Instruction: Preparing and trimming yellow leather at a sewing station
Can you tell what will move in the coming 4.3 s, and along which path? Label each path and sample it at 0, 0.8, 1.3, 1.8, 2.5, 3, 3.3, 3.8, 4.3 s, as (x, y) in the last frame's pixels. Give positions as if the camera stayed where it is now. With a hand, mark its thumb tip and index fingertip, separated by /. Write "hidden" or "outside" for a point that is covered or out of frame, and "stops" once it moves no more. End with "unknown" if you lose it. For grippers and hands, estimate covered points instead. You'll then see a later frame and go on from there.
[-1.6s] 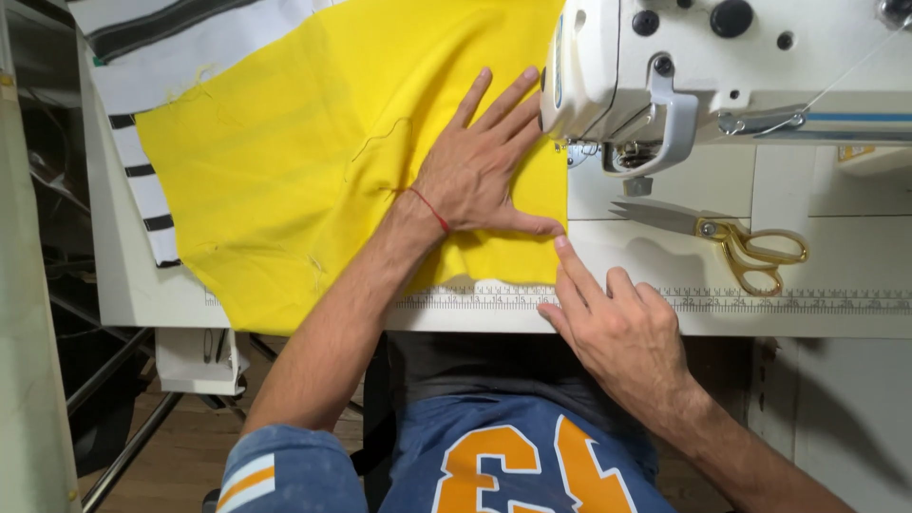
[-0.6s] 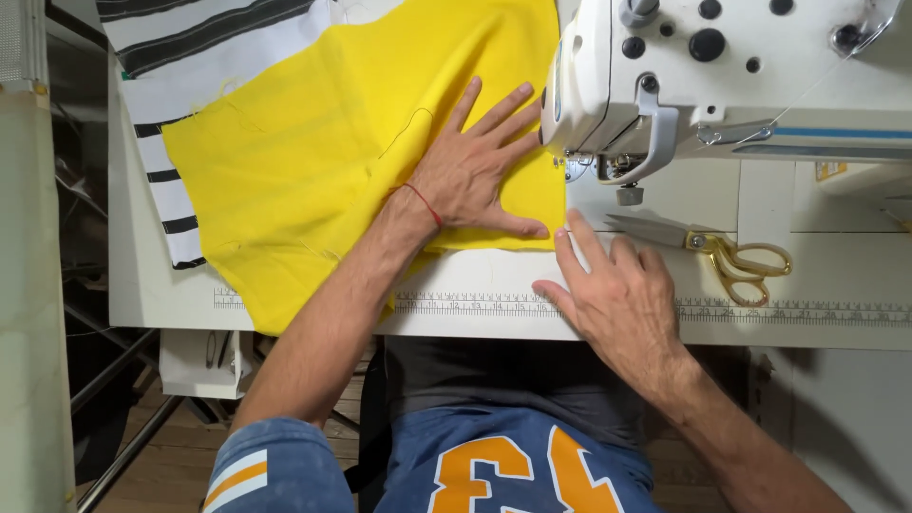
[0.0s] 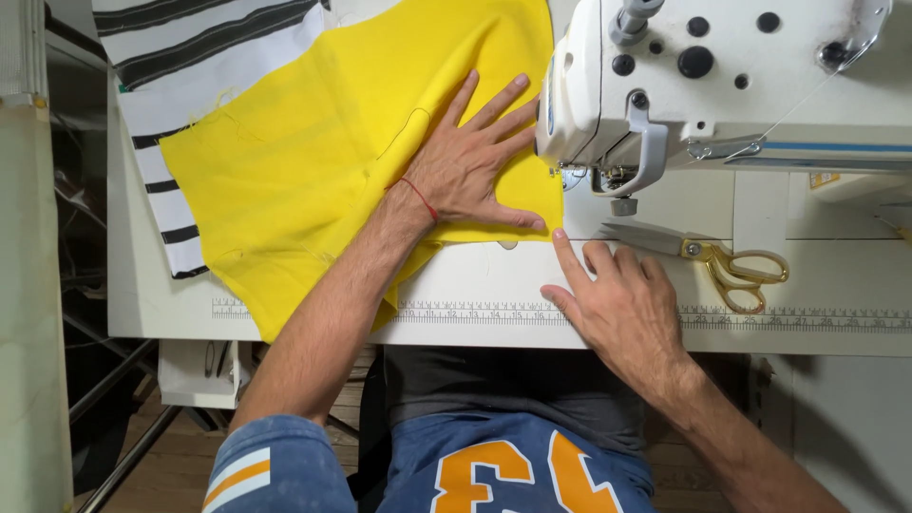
yellow fabric piece: (368, 143) (370, 139) (368, 129) (363, 124) (359, 116) (356, 130) (327, 159) (296, 173) (300, 170)
gold-handled scissors: (701, 251) (701, 251) (701, 251) (701, 251) (696, 256) (603, 339) (523, 257) (556, 333) (545, 310)
left hand: (544, 231)/(554, 129) (545, 212)/(561, 102) (544, 203)/(550, 103) (539, 191)/(547, 87) (541, 156)/(554, 112) (514, 149)/(498, 129) (457, 201)/(434, 188) (399, 285)/(372, 259) (453, 166)/(447, 172)
right hand: (548, 290)/(561, 237) (540, 279)/(565, 219) (772, 244)/(808, 223) (864, 272)/(909, 229) (729, 308)/(731, 263) (642, 389)/(594, 372) (555, 269)/(522, 280) (603, 360)/(566, 386) (584, 333)/(547, 362)

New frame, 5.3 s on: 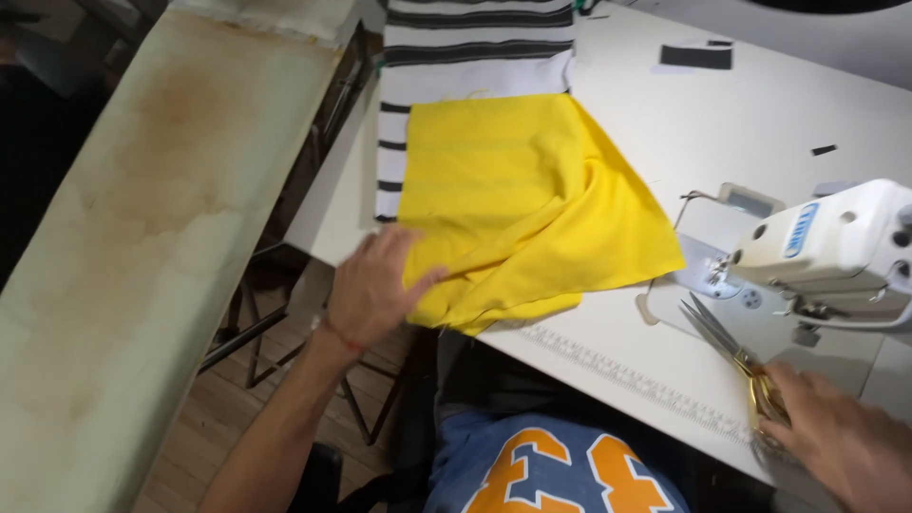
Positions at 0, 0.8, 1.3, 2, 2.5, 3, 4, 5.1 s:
yellow fabric piece: (520, 214) (567, 267) (598, 413) (453, 461) (372, 420) (425, 456) (455, 451) outside
gold-handled scissors: (751, 370) (688, 431) (688, 431) (688, 431) (688, 431) (688, 431) hidden hidden
left hand: (445, 271)/(422, 234) (570, 279)/(596, 249) unknown
right hand: (758, 425)/(767, 377) (538, 277)/(530, 257) (532, 328)/(504, 298) (561, 371)/(475, 332) (503, 335)/(507, 312) (614, 464)/(605, 422) (545, 428)/(548, 405) unknown

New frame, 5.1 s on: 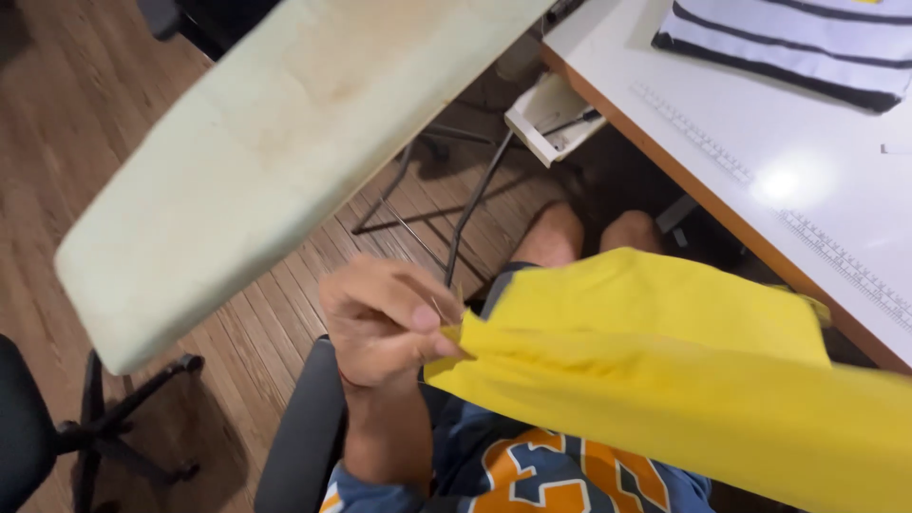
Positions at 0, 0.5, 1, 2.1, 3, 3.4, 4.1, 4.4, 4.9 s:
yellow fabric piece: (670, 363) (666, 239) (610, 296) (609, 320) (633, 309) (618, 314) (620, 323) (635, 285) (672, 264)
left hand: (465, 335)/(432, 316) (514, 150)/(510, 136) (522, 309)/(521, 307) (601, 267)/(629, 227) (675, 294)/(664, 284) (674, 315)/(677, 285) (654, 258)/(654, 251) (619, 193)/(621, 190) (625, 137)/(626, 143)

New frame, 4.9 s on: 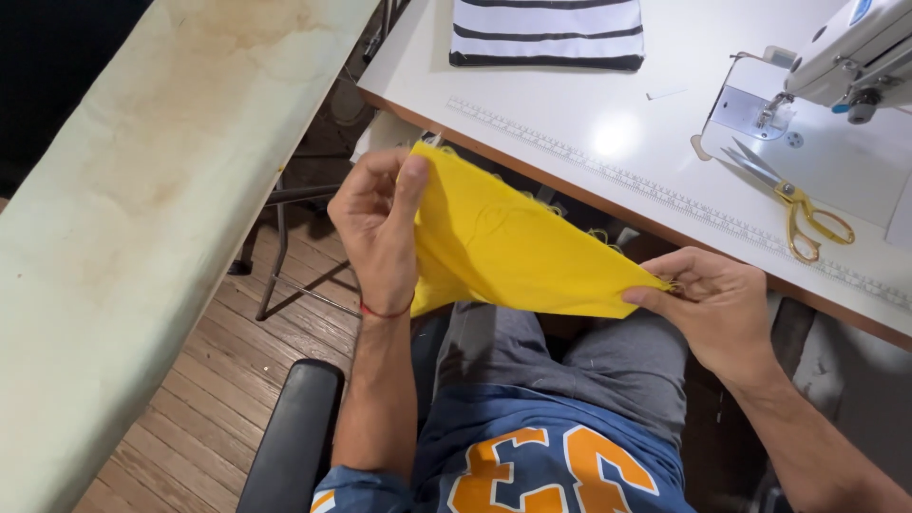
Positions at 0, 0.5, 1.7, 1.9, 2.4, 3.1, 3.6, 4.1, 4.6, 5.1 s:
yellow fabric piece: (513, 249) (607, 91) (642, 109) (645, 110) (647, 110) (647, 113) (647, 113) (650, 107) (626, 129) (626, 127)
left hand: (417, 162)/(427, 165) outside (757, 122)/(743, 121) (754, 124)/(742, 120) (751, 119)/(745, 119) (753, 117)/(750, 117) (753, 118)/(750, 116) (749, 155)/(758, 130) (744, 169)/(759, 129) (735, 179)/(764, 132)
right hand: (625, 301)/(633, 270) (662, 238)/(677, 232) (734, 184)/(749, 152) (737, 181)/(753, 151) (741, 179)/(756, 150) (744, 175)/(759, 144) (746, 174)/(762, 143) (681, 274)/(687, 283) (678, 273)/(672, 279) (680, 267)/(673, 276)

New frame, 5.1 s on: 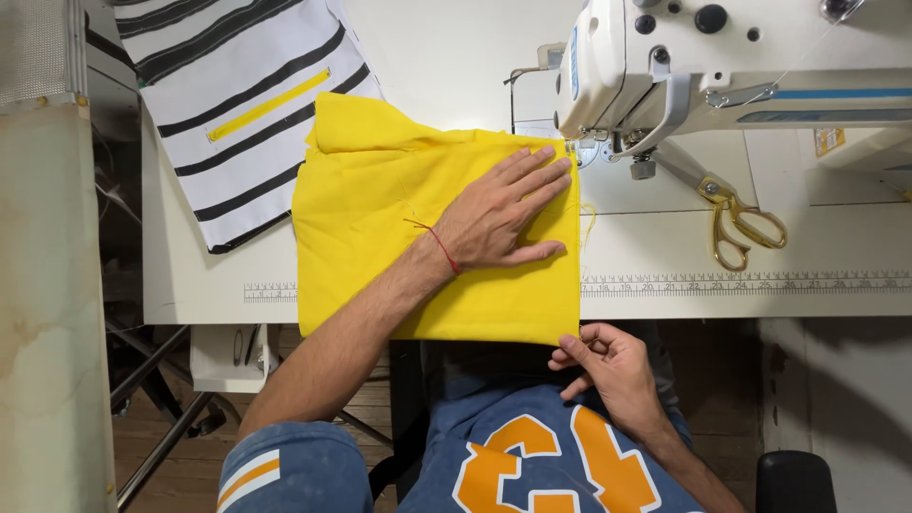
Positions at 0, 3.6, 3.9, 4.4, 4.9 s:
yellow fabric piece: (435, 225) (438, 136) (442, 126) (440, 133) (451, 146)
gold-handled scissors: (717, 192) (717, 192) (724, 197) (738, 192) (742, 197)
left hand: (565, 248)/(570, 177) (575, 193)/(556, 114) (579, 196)/(547, 116) (566, 214)/(546, 137) (578, 107)/(574, 118)
right hand: (563, 340)/(564, 343) (760, 215)/(776, 202) (723, 214)/(727, 192) (744, 225)/(753, 203) (762, 252)/(783, 203)

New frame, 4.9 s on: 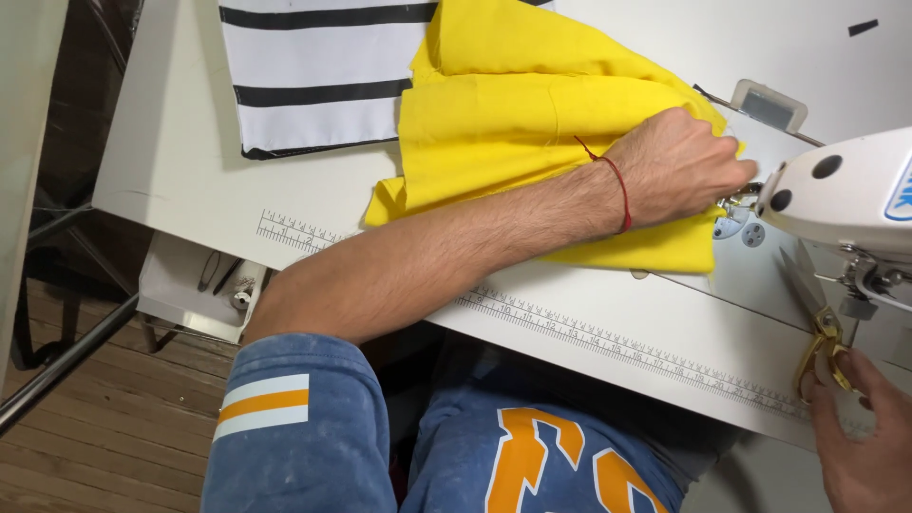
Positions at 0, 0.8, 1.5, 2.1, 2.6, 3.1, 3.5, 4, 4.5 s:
yellow fabric piece: (556, 135) (548, 140) (563, 144) (560, 144) (554, 140) (566, 136) (574, 117) (586, 121) (612, 116)
gold-handled scissors: (826, 328) (696, 306) (673, 325) (669, 375) (671, 376) (769, 415) (847, 315) outside outside
left hand: (730, 168)/(715, 176) (717, 172)/(701, 161) (731, 93)/(781, 69) (726, 169)/(707, 171) (709, 213)/(723, 152) (692, 223)/(734, 120) (687, 229)/(755, 122) (692, 265)/(738, 171) (686, 283)/(748, 177)
right hand: (817, 386)/(857, 348) (732, 359)/(649, 319) (691, 372)/(632, 327) (695, 418)/(610, 384) (697, 419)/(607, 386) (744, 463)/(767, 407) (808, 372)/(857, 323) (691, 318)/(707, 279) (676, 326)/(697, 288)

